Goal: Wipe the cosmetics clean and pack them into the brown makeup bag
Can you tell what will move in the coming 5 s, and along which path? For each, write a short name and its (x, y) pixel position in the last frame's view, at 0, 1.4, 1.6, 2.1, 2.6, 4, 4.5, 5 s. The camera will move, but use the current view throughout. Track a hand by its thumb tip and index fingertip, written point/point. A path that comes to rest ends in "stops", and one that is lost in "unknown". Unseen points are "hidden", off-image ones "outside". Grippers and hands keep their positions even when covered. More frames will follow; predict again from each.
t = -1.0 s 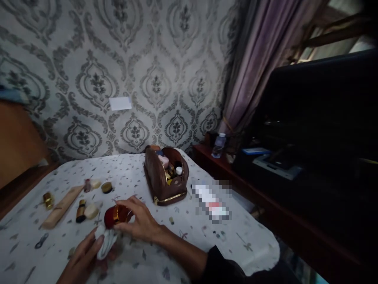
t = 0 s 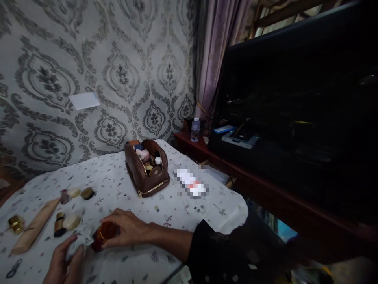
red jar with gold lid: (105, 234) (114, 225) (108, 231) (111, 233) (115, 231) (148, 157) (148, 157) (149, 161)
white wipe: (80, 241) (98, 231) (88, 237) (94, 236) (96, 238) hidden hidden hidden
left hand: (83, 244)/(79, 234) (98, 236)/(102, 225) (92, 235)/(94, 230) (96, 235)/(99, 233) (95, 246)/(100, 235) unknown
right hand: (100, 252)/(99, 222) (104, 246)/(103, 225) (104, 246)/(102, 224) (105, 251)/(105, 233) (104, 253)/(106, 240) (148, 162)/(150, 156) (150, 162)/(148, 152) (148, 150)/(148, 150)

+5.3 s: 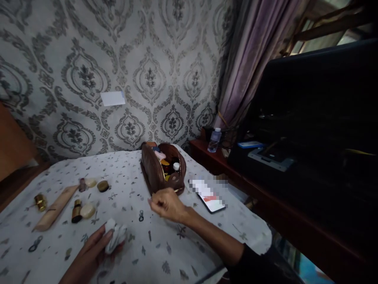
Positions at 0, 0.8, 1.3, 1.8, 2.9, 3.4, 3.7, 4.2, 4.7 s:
white wipe: (115, 235) (61, 205) hidden hidden (108, 217) (105, 215) (103, 214) (99, 211) (104, 211)
black jar with dark gold lid: (103, 186) (103, 186) (105, 187) (109, 192) (118, 218) (117, 215) (117, 214) (116, 211) (119, 206)
left hand: (116, 229)/(116, 226) (67, 208)/(68, 202) (101, 185)/(101, 180) (110, 191)/(108, 183) (118, 220)/(116, 209) unknown
right hand: (149, 200)/(160, 209) (115, 220)/(113, 221) (114, 221)/(111, 226) (114, 213)/(113, 210) (169, 186)/(165, 183) (176, 199)/(168, 182) (176, 198)/(169, 185) (111, 224)/(113, 201) (114, 214)/(117, 201)

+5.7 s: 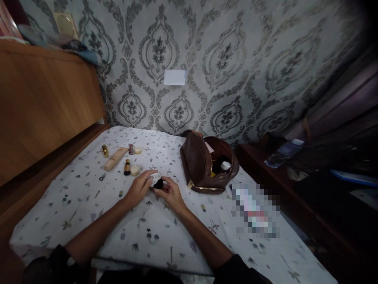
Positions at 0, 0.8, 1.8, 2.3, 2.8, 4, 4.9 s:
white wipe: (154, 178) (150, 188) (154, 184) (152, 188) (154, 190) stops
black jar with dark gold lid: (158, 183) (157, 180) (162, 185) (184, 176) (224, 160) hidden hidden
left hand: (153, 177)/(158, 172) (155, 177)/(157, 180) (158, 182)/(158, 180) (158, 183)/(158, 183) (160, 188)/(160, 189) stops
right hand: (154, 190)/(157, 178) (156, 187)/(160, 176) (159, 189)/(159, 177) (179, 180)/(183, 168) (222, 165)/(220, 155) (218, 173)/(219, 165) (222, 190)/(213, 181)

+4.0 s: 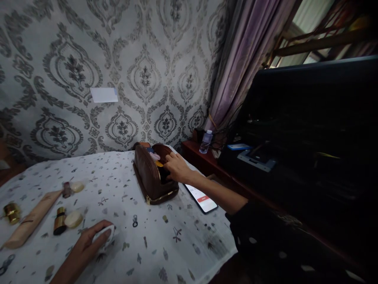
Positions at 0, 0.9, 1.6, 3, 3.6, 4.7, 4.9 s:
white wipe: (105, 236) (104, 235) (99, 229) (92, 223) (88, 232) stops
small cream jar with pale yellow lid: (73, 219) (73, 219) (73, 219) (103, 223) (100, 229) (101, 226) (100, 224)
left hand: (111, 229)/(114, 230) (112, 228)/(114, 229) (106, 221)/(108, 226) (94, 222)/(96, 219) (94, 229)/(94, 230) (96, 228)/(98, 215) (103, 235)/(101, 213)
right hand: (167, 178)/(166, 169) (171, 194)/(163, 189) (157, 200)/(149, 197) (96, 231)/(101, 215) (94, 239)/(98, 223) (95, 233)/(99, 223) (96, 228)/(101, 225)

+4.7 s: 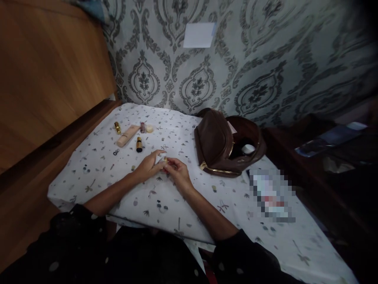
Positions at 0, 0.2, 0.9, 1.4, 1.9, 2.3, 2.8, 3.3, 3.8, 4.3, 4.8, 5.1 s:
small cream jar with pale yellow lid: (165, 162) (165, 160) (160, 165) (165, 160) (166, 158) (167, 162) (172, 162) (259, 136) (239, 142) (236, 145) stops
left hand: (165, 161)/(166, 154) (168, 168)/(168, 153) (162, 155)/(159, 159) (166, 167)/(167, 155) (164, 159)/(163, 158) (165, 161)/(165, 153) (166, 164)/(163, 164) (170, 167)/(165, 165) (169, 168)/(164, 166) (168, 169)/(165, 165) (170, 167)/(166, 166) (169, 165)/(166, 166)
right hand: (163, 163)/(164, 159) (166, 161)/(166, 161) (160, 168)/(163, 159) (166, 161)/(168, 163) (163, 165)/(166, 156) (163, 166)/(168, 162) (168, 165)/(172, 161) (256, 139)/(262, 133) (238, 146)/(240, 139) (236, 150)/(239, 143) (240, 144)/(240, 141) (217, 149)/(210, 148)

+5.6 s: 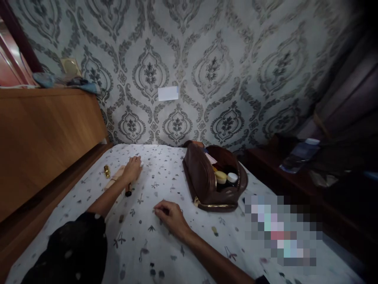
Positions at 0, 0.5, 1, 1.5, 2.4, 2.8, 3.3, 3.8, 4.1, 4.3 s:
white wipe: (151, 192) (152, 178) (159, 198) (153, 206) (156, 204) (153, 208) (154, 208) (149, 207) stops
small cream jar with pale yellow lid: (144, 178) (149, 192) (157, 209) (161, 203) (161, 205) (162, 206) (162, 203) (160, 201) (162, 203) (165, 201)
left hand: (141, 167)/(143, 160) (155, 178)/(155, 175) (154, 194)/(157, 195) (164, 213)/(163, 199) (161, 209)/(163, 199) (157, 202)/(159, 203) (161, 210)/(162, 197) (155, 201)/(156, 200) (154, 200)/(154, 204) (156, 203)/(157, 204)
right hand: (156, 210)/(152, 212) (160, 201)/(157, 197) (159, 209)/(157, 205) (163, 204)/(164, 201) (163, 201)/(163, 207) (157, 212)/(160, 203) (165, 201)/(158, 206) (157, 211)/(155, 204) (155, 213)/(158, 205) (157, 210)/(161, 199)

